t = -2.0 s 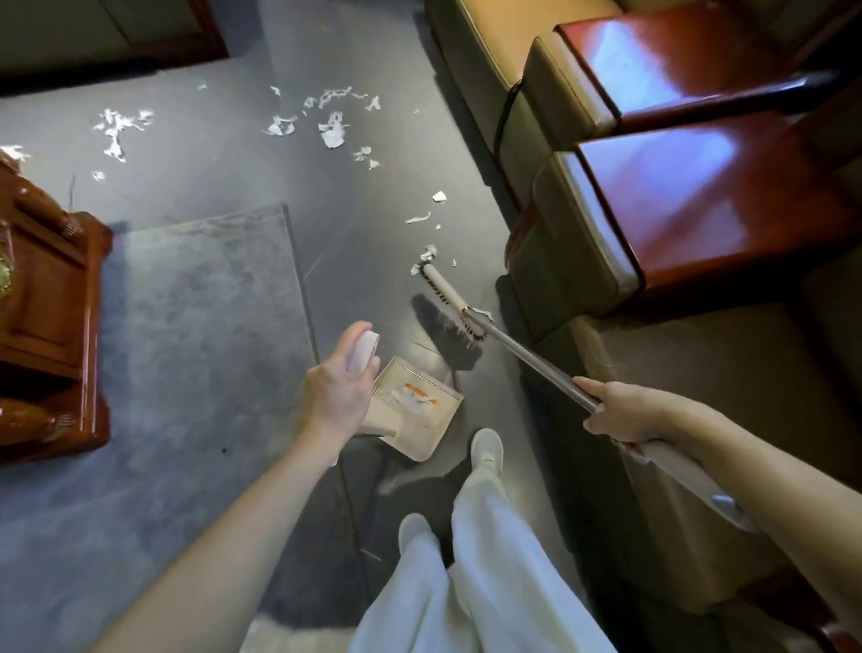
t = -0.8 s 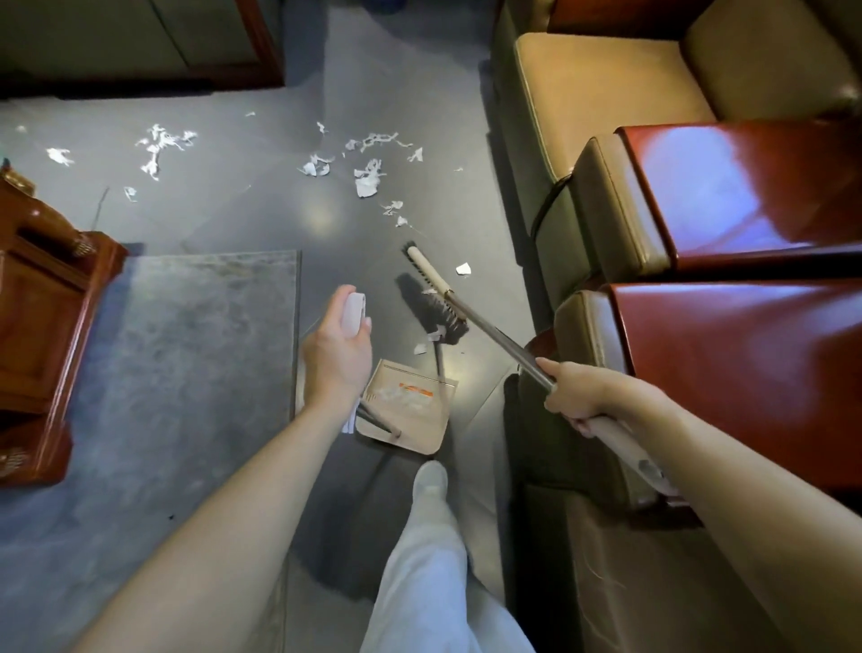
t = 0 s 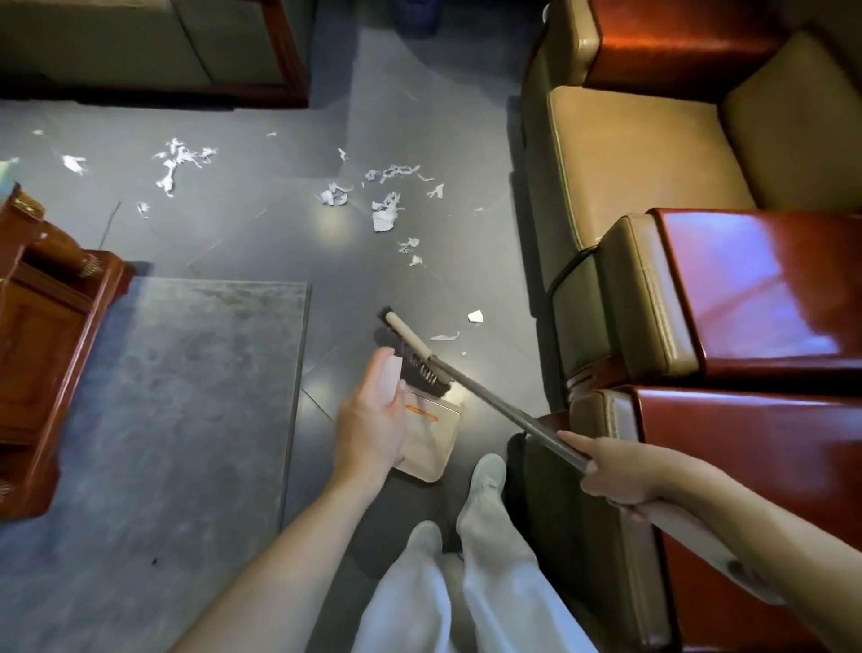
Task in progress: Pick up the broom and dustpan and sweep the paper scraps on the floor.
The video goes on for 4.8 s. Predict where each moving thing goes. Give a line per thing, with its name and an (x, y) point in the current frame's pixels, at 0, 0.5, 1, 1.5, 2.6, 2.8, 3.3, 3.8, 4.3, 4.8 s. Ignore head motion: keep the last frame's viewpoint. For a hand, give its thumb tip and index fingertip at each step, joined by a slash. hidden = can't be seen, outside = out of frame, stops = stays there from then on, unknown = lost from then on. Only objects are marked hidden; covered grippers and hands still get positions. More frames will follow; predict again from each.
broom with metal pole: (519, 417) (541, 322) (531, 426) (501, 495) outside outside outside outside outside outside
beige long-handled dustpan: (423, 434) (445, 359) (423, 401) (402, 456) outside outside outside outside outside outside
left hand: (396, 382)/(393, 355) (404, 318)/(403, 289) (387, 345)/(390, 318) (389, 384)/(394, 356) outside outside outside outside outside unknown
right hand: (585, 484)/(551, 423) (581, 366)/(559, 333) (591, 486)/(558, 427) (534, 562)/(517, 500) outside outside outside outside outside outside

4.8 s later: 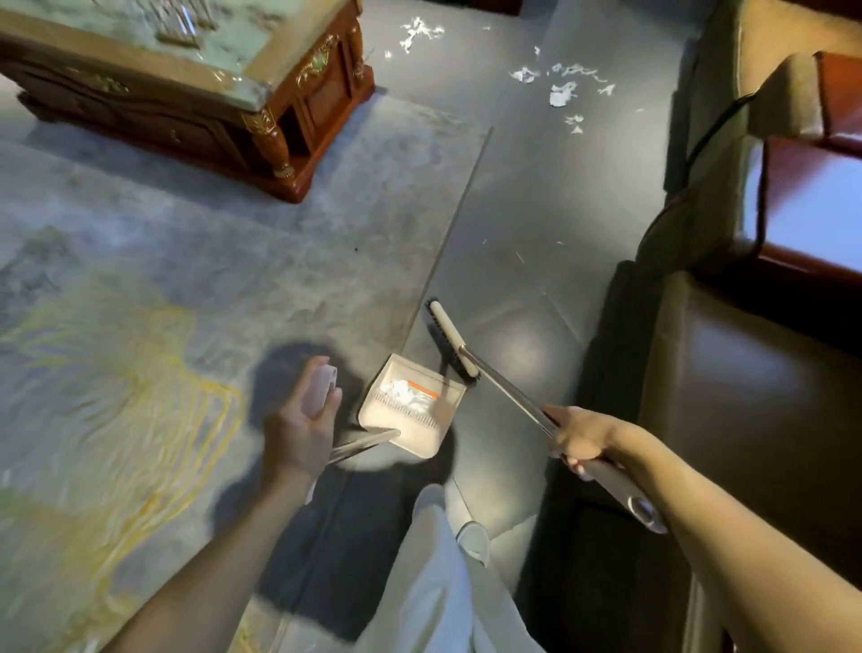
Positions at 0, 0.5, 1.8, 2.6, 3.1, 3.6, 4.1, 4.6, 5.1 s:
broom with metal pole: (525, 404) (475, 446) (580, 147) (626, 122) (654, 132) (717, 63) (723, 9) outside outside
beige long-handled dustpan: (411, 407) (365, 464) (521, 136) (574, 85) (636, 82) (669, 28) outside outside outside
left hand: (338, 388)/(330, 361) (333, 418)/(328, 391) (488, 102)/(485, 88) (558, 65)/(554, 57) (619, 54)/(622, 40) outside outside outside outside
right hand: (557, 455)/(540, 431) (515, 513)/(510, 506) (615, 170)/(605, 172) (667, 145)/(654, 138) (691, 145)/(666, 147) (746, 77)/(731, 78) (743, 20)/(732, 28) outside/(719, 3) outside/(719, 2)

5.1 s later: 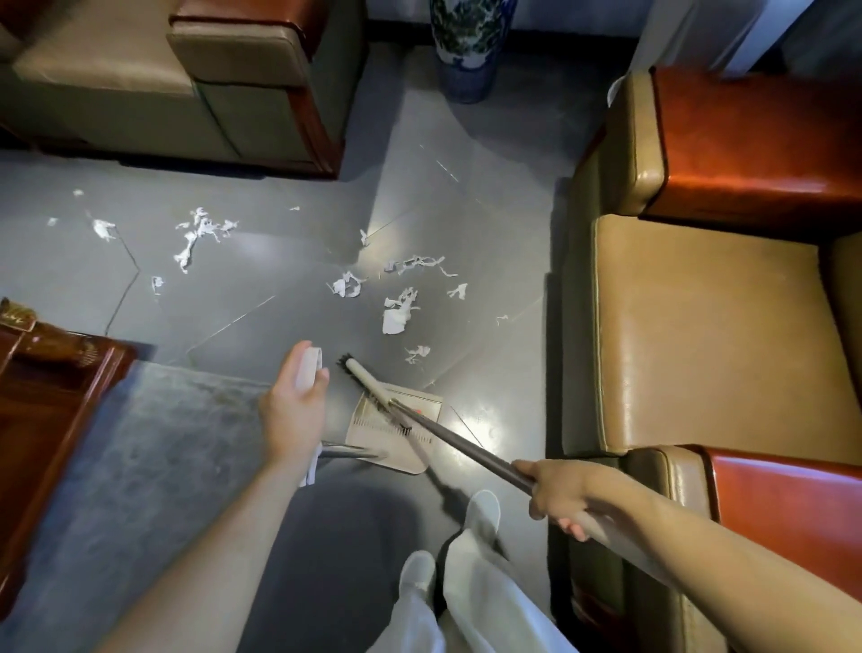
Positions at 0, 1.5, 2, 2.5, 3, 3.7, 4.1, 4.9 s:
broom with metal pole: (478, 455) (488, 310) (469, 354) (563, 308) (522, 295) (521, 160) (537, 170) (419, 153)
beige long-handled dustpan: (392, 429) (403, 331) (403, 341) (451, 302) (460, 268) (480, 177) (487, 159) (390, 173)
long twisted paper strip: (422, 263) (422, 263) (422, 263) (422, 263) (422, 263) (422, 263) (400, 236) (385, 135)
left hand: (320, 371)/(311, 349) (344, 284)/(336, 267) (344, 288)/(337, 269) (411, 242)/(413, 221) (428, 220)/(427, 204) (435, 175)/(431, 146) (429, 143)/(420, 125) (321, 170)/(304, 155)
right hand: (538, 507)/(510, 460) (535, 345)/(510, 316) (527, 382)/(501, 363) (604, 355)/(590, 324) (557, 330)/(542, 319) (563, 174)/(542, 164) (595, 161)/(560, 169) (464, 144)/(445, 158)

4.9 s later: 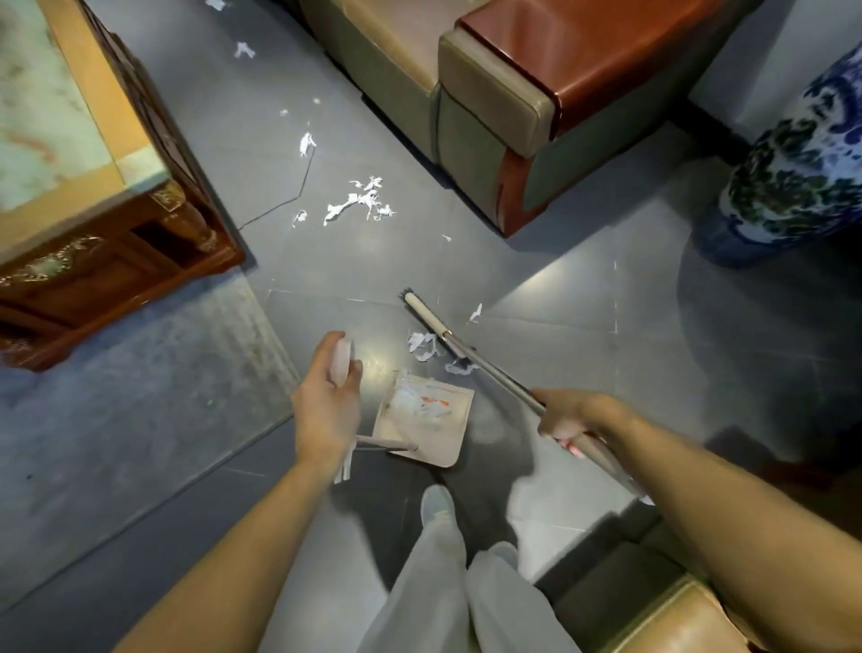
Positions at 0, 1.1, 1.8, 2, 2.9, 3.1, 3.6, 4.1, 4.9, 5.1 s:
broom with metal pole: (509, 385) (520, 301) (545, 321) (567, 337) (527, 309) (518, 275) (544, 321) (589, 302) (545, 211) (515, 167)
beige long-handled dustpan: (422, 419) (426, 317) (444, 315) (443, 329) (432, 311) (438, 299) (444, 304) (456, 300) (452, 212) (429, 172)
long twisted paper strip: (461, 368) (433, 297) (448, 277) (463, 281) (450, 275) (457, 262) (485, 271) (515, 279) (477, 197) (456, 156)
left hand: (351, 361)/(346, 335) (374, 275)/(368, 251) (393, 267)/(392, 244) (400, 278)/(406, 256) (387, 254)/(380, 230) (393, 244)/(387, 222) (405, 249)/(405, 221) (434, 237)/(438, 213) (401, 159)/(397, 135) (376, 130)/(369, 105)
right hand: (560, 432)/(536, 411) (567, 336)/(545, 327) (595, 363)/(565, 331) (617, 388)/(591, 351) (576, 347)/(546, 320) (566, 306)/(536, 292) (602, 355)/(564, 325) (633, 343)/(603, 318) (593, 238)/(554, 232) (559, 189)/(527, 183)

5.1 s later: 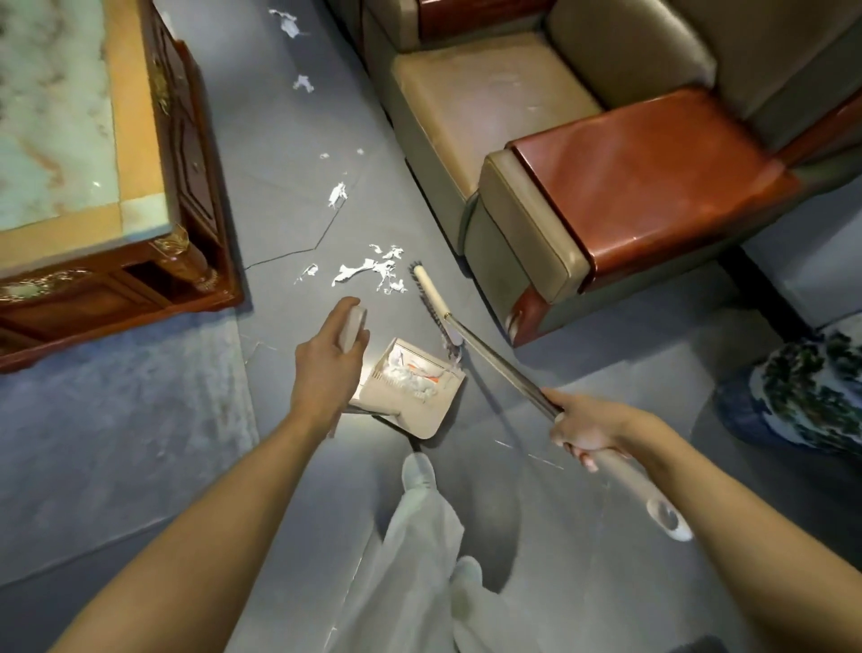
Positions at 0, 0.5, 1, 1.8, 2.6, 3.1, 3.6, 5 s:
broom with metal pole: (519, 381) (464, 334) (450, 225) (407, 176) (310, 156) (278, 230) (299, 148) (282, 10)
beige long-handled dustpan: (411, 388) (392, 304) (358, 229) (339, 170) (228, 203) (181, 237) (195, 158) (214, 9)
long twisted paper strip: (454, 354) (428, 305) hidden hidden hidden hidden hidden hidden
branching clump of shredded paper: (374, 269) (374, 269) (374, 269) (349, 295) hidden hidden hidden hidden
left hand: (362, 325)/(359, 299) (361, 234)/(357, 210) (312, 192)/(302, 170) (278, 138)/(264, 120) (161, 202)/(146, 176) (121, 228)/(101, 203) (136, 156)/(116, 129) outside
right hand: (561, 435)/(530, 400) (498, 367)/(473, 356) (488, 247)/(465, 234) (452, 175)/(423, 182) (343, 161)/(331, 172) (313, 222)/(296, 232) (330, 147)/(308, 154) (307, 15)/(295, 22)

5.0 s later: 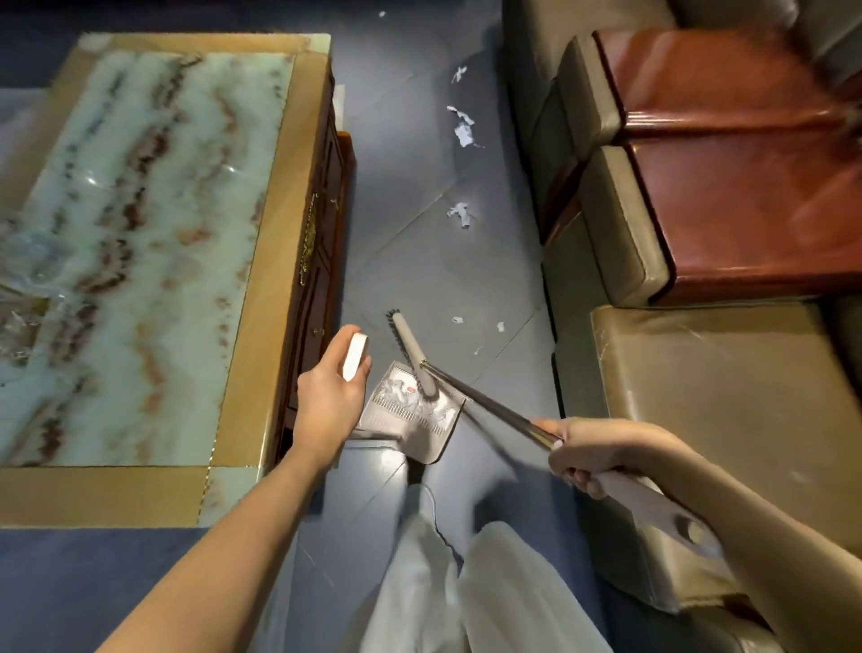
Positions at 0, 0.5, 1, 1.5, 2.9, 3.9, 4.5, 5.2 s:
broom with metal pole: (512, 419) (559, 321) (514, 339) (550, 280) (507, 156) (528, 82) outside outside
beige long-handled dustpan: (411, 412) (431, 335) (444, 306) (450, 274) (430, 140) (441, 57) outside outside
torn white paper scrap: (465, 132) (465, 132) (465, 132) (465, 132) (465, 132) (465, 132) outside outside
left hand: (367, 357)/(364, 332) (399, 287)/(398, 263) (419, 243)/(420, 220) (405, 230)/(403, 203) (380, 118)/(374, 94) (403, 23)/(396, 4) outside outside
right hand: (553, 465)/(528, 454) (591, 357)/(571, 339) (546, 377)/(534, 371) (576, 310)/(554, 294) (536, 166)/(527, 171) (557, 96)/(542, 100) outside outside/(532, 5)

